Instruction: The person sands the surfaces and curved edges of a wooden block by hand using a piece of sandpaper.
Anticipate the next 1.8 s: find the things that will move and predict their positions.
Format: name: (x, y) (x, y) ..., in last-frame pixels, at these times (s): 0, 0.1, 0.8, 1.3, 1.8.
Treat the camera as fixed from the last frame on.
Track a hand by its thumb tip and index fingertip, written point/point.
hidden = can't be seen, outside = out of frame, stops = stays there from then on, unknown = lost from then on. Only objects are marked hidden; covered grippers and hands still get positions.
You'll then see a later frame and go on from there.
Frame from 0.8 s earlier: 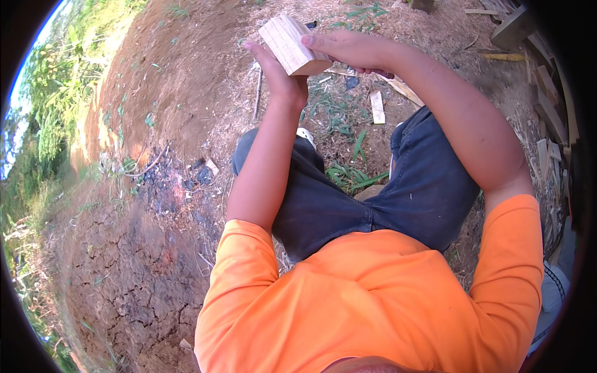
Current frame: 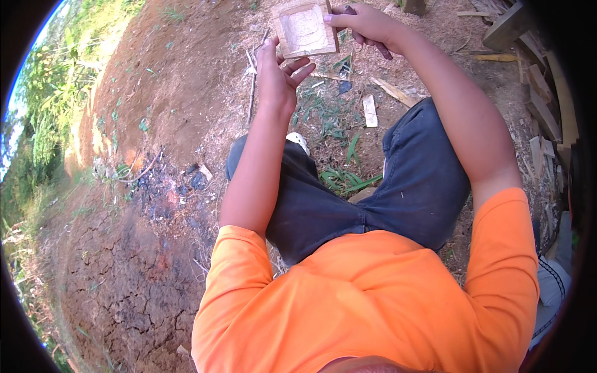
carved wooden block: (305, 29) (310, 28) (319, 25) (317, 29) (318, 38)
folded purple sandpaper: (378, 46) (381, 44) (381, 41) (387, 43) (378, 29)
left hand: (269, 42)/(280, 41) (272, 41)/(284, 37) (281, 38)/(284, 35) (307, 42)/(295, 31) (292, 39)/(299, 35)
right hand: (327, 20)/(334, 23) (335, 16)/(340, 24) outside/(345, 26) (344, 4)/(349, 29) outside/(357, 6)

